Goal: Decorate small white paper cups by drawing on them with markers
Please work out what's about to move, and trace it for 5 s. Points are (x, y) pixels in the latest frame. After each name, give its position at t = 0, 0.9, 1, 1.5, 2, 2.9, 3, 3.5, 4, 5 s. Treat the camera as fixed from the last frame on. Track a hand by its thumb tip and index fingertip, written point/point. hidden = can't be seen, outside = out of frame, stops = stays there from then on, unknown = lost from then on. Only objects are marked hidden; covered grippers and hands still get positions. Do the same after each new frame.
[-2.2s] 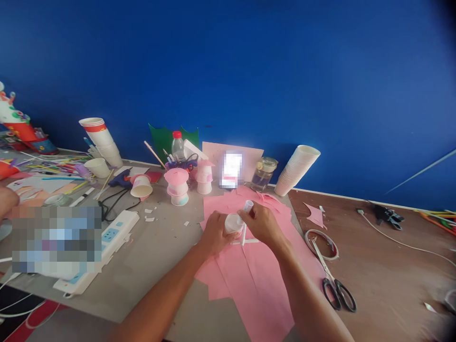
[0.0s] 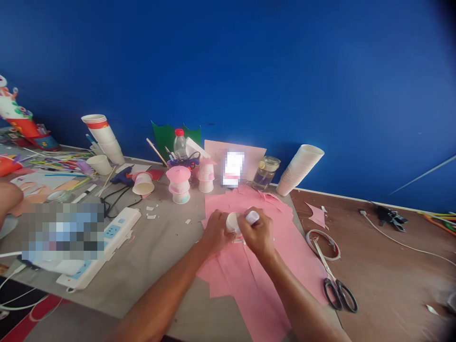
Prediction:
white glue stick: (251, 219) (246, 212) (244, 213) (247, 210) (240, 212) (246, 209) (245, 209) (244, 212) (244, 210) (246, 215)
right hand: (240, 214)/(245, 225) (236, 208)/(241, 218) (235, 209)/(238, 217) (239, 210)/(240, 213) (234, 215)/(234, 212) (239, 211)/(240, 212) (238, 212)/(238, 211) (237, 214)/(237, 217) (238, 212)/(238, 211) (240, 219)/(239, 220)

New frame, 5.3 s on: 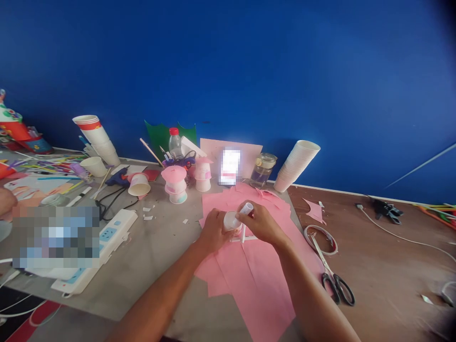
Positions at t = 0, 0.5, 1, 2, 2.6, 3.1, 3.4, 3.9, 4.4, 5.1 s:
white glue stick: (245, 210) (246, 208) (245, 208) (251, 205) (253, 204) (238, 209) (248, 205) (248, 205) (241, 214) (235, 218)
right hand: (240, 213)/(239, 215) (239, 211)/(240, 214) (239, 209)/(239, 208) (242, 210)/(243, 214) (244, 205)/(244, 208) (232, 211)/(232, 209) (240, 206)/(242, 210) (238, 205)/(239, 209) (239, 219)/(241, 225) (229, 220)/(226, 219)

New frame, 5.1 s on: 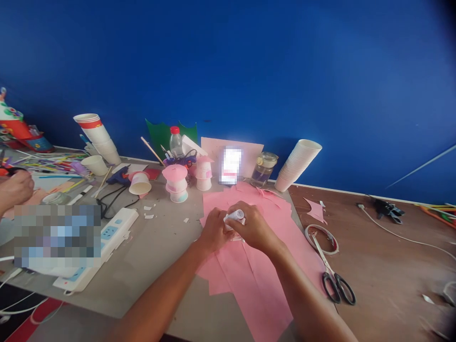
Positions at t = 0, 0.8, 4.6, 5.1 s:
white glue stick: (236, 217) (258, 201) (150, 217) (170, 208)
right hand: (230, 219)/(227, 218) (248, 200)/(249, 206) (164, 220)/(161, 218) (172, 215)/(174, 207)

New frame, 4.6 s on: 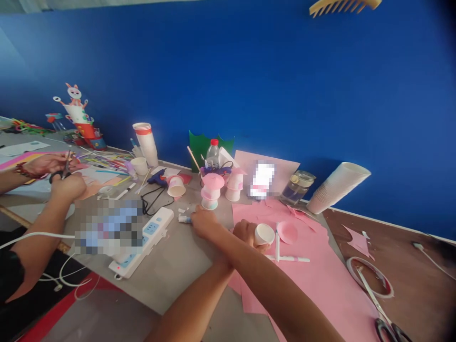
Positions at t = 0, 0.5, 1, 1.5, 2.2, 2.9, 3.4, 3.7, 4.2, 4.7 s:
white glue stick: (185, 219) (203, 213) stops
shallow pink paper cone: (287, 232) (287, 232) (287, 232) (287, 232) (287, 232) (287, 232) (287, 232) (287, 232) (283, 231) (296, 237)
right hand: (197, 223)/(194, 221) (205, 219)/(206, 212) (205, 222)/(208, 213) (268, 244)/(261, 240) (276, 244)/(276, 234) (279, 252)/(274, 243) (280, 250)/(274, 242) (278, 250)/(272, 244) (294, 234)/(294, 232) (311, 234)/(307, 238)

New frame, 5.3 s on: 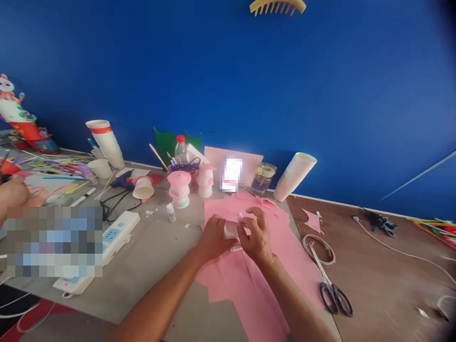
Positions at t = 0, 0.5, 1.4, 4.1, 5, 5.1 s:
shallow pink paper cone: (239, 221) (230, 228) (226, 227) (228, 228) hidden hidden
right hand: (242, 222)/(239, 223) (234, 241)/(233, 241) (227, 230)/(221, 223) (226, 229)/(223, 223) (226, 237)/(229, 219) (227, 237)/(230, 218)

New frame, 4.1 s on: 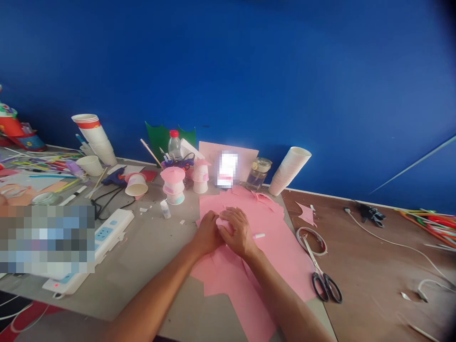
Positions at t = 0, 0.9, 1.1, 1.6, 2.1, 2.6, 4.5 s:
left hand: (225, 231)/(227, 230) (215, 211)/(218, 214) (214, 210)/(218, 216) (217, 211)/(223, 217) (228, 222)/(223, 216) (212, 218)/(217, 218) unknown
right hand: (222, 225)/(218, 218) (221, 232)/(224, 215) (222, 232)/(225, 213) (239, 224)/(231, 207) (236, 224)/(231, 207) (231, 226)/(229, 210) (227, 222)/(224, 221)

